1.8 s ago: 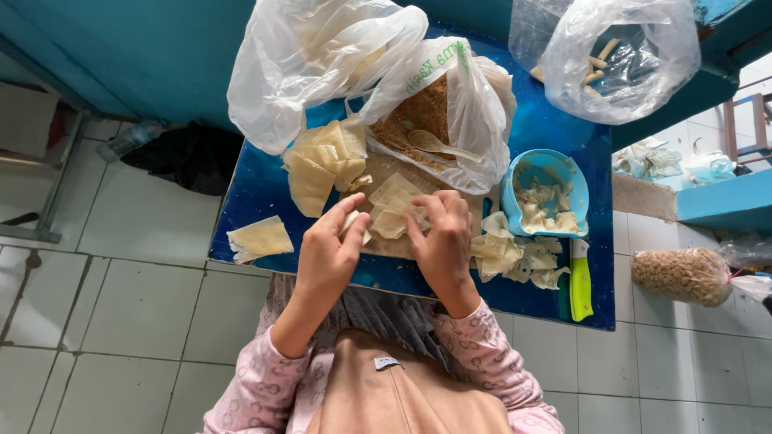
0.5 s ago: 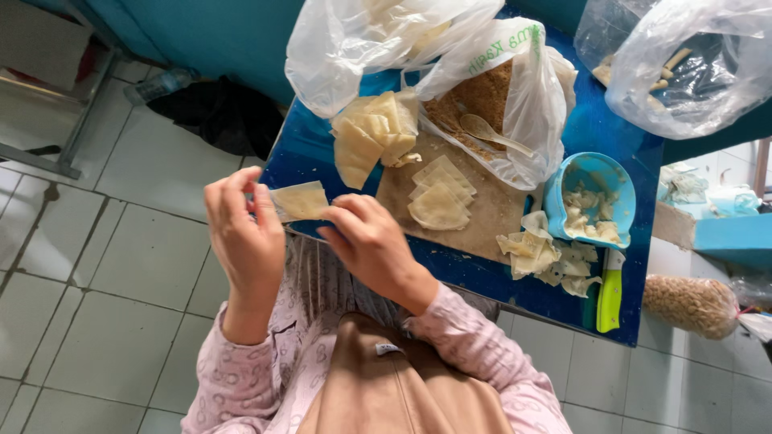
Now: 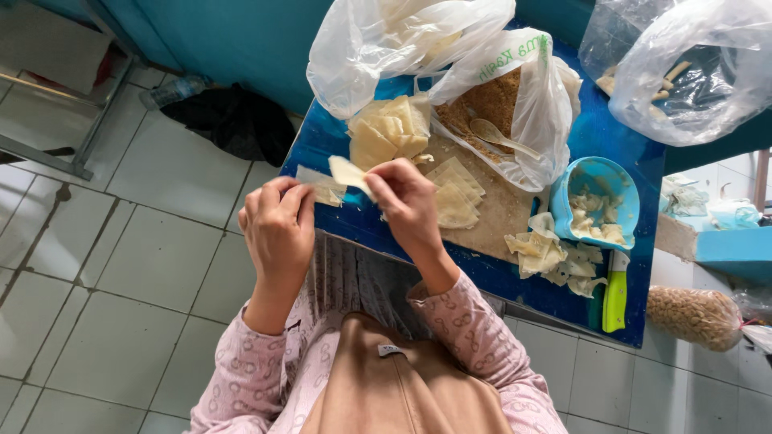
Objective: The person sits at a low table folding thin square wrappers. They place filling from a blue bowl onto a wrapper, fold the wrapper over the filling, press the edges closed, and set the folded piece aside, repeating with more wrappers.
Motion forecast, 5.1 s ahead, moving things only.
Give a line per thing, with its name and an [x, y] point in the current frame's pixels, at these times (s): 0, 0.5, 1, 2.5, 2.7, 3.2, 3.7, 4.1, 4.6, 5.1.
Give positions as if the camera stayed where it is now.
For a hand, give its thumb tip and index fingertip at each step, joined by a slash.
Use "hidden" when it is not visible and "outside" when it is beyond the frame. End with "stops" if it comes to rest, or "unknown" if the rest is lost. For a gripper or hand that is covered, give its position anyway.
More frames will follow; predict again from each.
thin square wrapper: [350, 174] [418, 249] [443, 225] [458, 211] stops
left hand: [311, 196]/[308, 186] [403, 251]/[408, 232] [428, 230]/[425, 222] [430, 225]/[432, 210] [429, 224]/[429, 210] [430, 227]/[429, 214] [436, 221]/[431, 217] stops
right hand: [366, 178]/[368, 176] [440, 252]/[435, 235] [453, 229]/[457, 224] [539, 235]/[552, 222] [476, 236]/[444, 195] [469, 226]/[439, 194] [480, 218]/[451, 177] [492, 204]/[459, 171] [496, 200]/[462, 160] [494, 202]/[469, 163]

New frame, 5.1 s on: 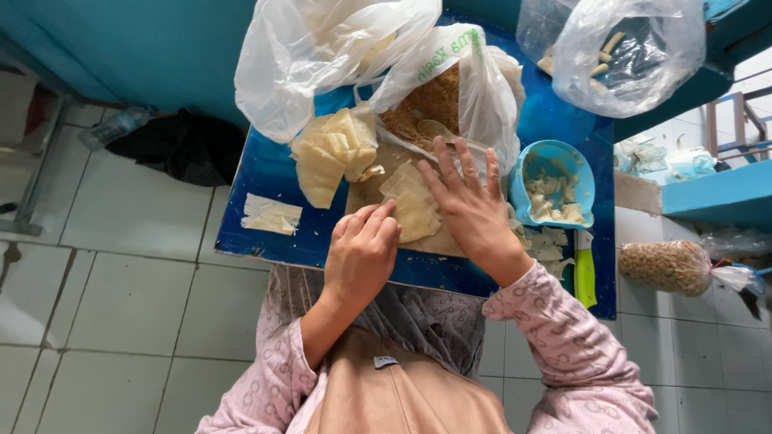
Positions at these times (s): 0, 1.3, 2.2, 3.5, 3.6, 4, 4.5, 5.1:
pale plastic spoon: [445, 135] [445, 135] [439, 136] [478, 167] [481, 199] [472, 234] [473, 186] [441, 136]
thin square wrapper: [415, 217] [405, 222] [454, 229] stops
left hand: [399, 229]/[393, 224] [393, 200]/[384, 201] [429, 231]/[419, 226] [432, 229]/[436, 198] [433, 229]/[437, 198] [432, 225]/[434, 193] [439, 227]/[439, 196] [445, 235]/[441, 232]
right hand: [455, 197]/[424, 162] [423, 226]/[434, 198] [453, 147]/[467, 141] [514, 173]/[507, 170] [516, 206]/[509, 202] [499, 248]/[501, 243] [496, 214]/[499, 201] [463, 231]/[473, 231]

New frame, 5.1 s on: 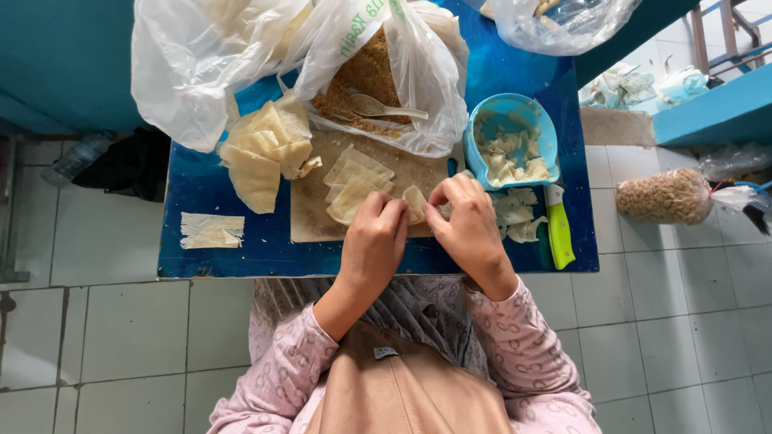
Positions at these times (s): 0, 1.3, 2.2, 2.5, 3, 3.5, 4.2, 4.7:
thin square wrapper: [414, 204] [417, 200] [413, 198] [415, 206] [412, 204] [416, 198] [504, 100] hidden
left hand: [407, 213]/[403, 211] [403, 211]/[402, 204] [406, 191]/[403, 191] [396, 216]/[398, 209] [401, 214]/[406, 201] [394, 217]/[404, 181] [330, 193]/[323, 170] [336, 198]/[339, 185]
right hand: [427, 206]/[438, 204] [422, 210]/[430, 208] [418, 207]/[415, 201] [417, 215]/[415, 206] [419, 211]/[419, 203] [423, 215]/[418, 198] [513, 116]/[515, 107] [398, 223]/[390, 211]

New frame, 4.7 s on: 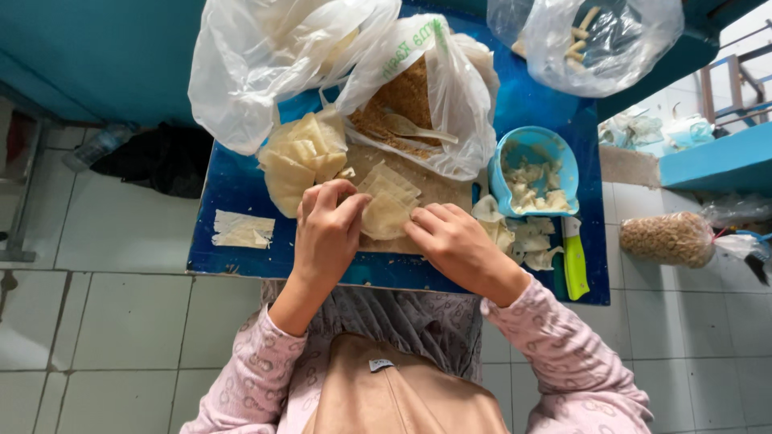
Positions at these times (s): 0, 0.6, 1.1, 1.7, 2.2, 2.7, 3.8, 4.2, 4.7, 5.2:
pale plastic spoon: [416, 130] [416, 130] [410, 127] [421, 123] [408, 105] [430, 128] [424, 127] [404, 120] stops
thin square wrapper: [386, 217] [424, 223] [433, 226] [433, 226] [433, 226] [433, 226] [433, 226] [428, 225] stops
left hand: [362, 211]/[367, 198] [368, 207]/[367, 198] [399, 227]/[393, 218] [414, 219]/[411, 220] [414, 224]/[412, 215] [409, 228]/[409, 213] [417, 229]/[417, 205] [417, 236]/[415, 232] [416, 236]/[416, 216] [412, 252]/[415, 234]
right hand: [419, 241]/[413, 228] [452, 244]/[449, 240] [429, 139]/[440, 134] [442, 137]/[450, 137] [425, 99]/[424, 101] [466, 132]/[460, 131] [449, 175]/[446, 156] [444, 230]/[452, 230] [427, 226]/[432, 214] [435, 241]/[435, 233]

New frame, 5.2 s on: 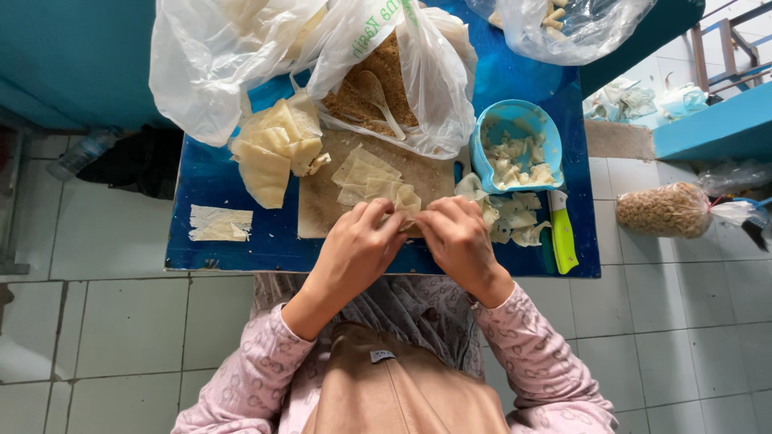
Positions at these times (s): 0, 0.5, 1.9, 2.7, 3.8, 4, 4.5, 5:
thin square wrapper: [409, 207] [412, 207] [417, 221] [412, 224] hidden hidden hidden hidden
thin square wrapper: hidden [383, 191] [383, 191] [383, 191] [383, 191] [383, 191] [379, 198] [410, 202]
left hand: [397, 236]/[399, 218] [408, 217]/[400, 215] [401, 236]/[403, 225] [396, 236]/[407, 213] [353, 190]/[343, 165] [350, 191]/[345, 181] [356, 191]/[349, 188] [349, 198]/[354, 177]
right hand: [420, 224]/[420, 216] [418, 219]/[423, 215] [427, 230]/[426, 223] [419, 229]/[417, 215] [594, 11]/outside [494, 112]/[485, 120] [416, 213]/[409, 202] [436, 172]/[435, 169]

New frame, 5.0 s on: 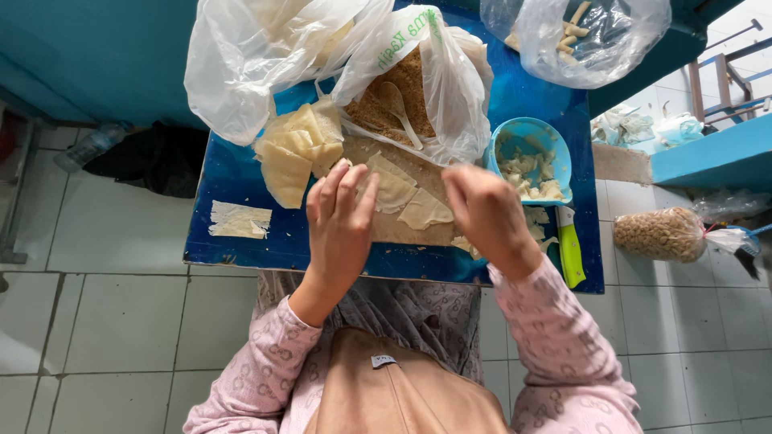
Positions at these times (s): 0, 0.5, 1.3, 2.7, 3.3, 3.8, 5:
pale plastic spoon: [398, 110] [400, 102] [448, 168] [404, 117] stops
left hand: [363, 204]/[370, 183] [414, 220]/[413, 216] [404, 218]/[392, 213] [394, 209]/[390, 202] [391, 223]/[392, 216] [415, 219]/[406, 217] [420, 220]/[416, 218]
right hand: [450, 183]/[449, 180] [419, 113]/[425, 117] [487, 181]/[481, 178] [418, 210]/[421, 208] [445, 221]/[452, 221] [453, 224]/[462, 223] [448, 212]/[448, 204]

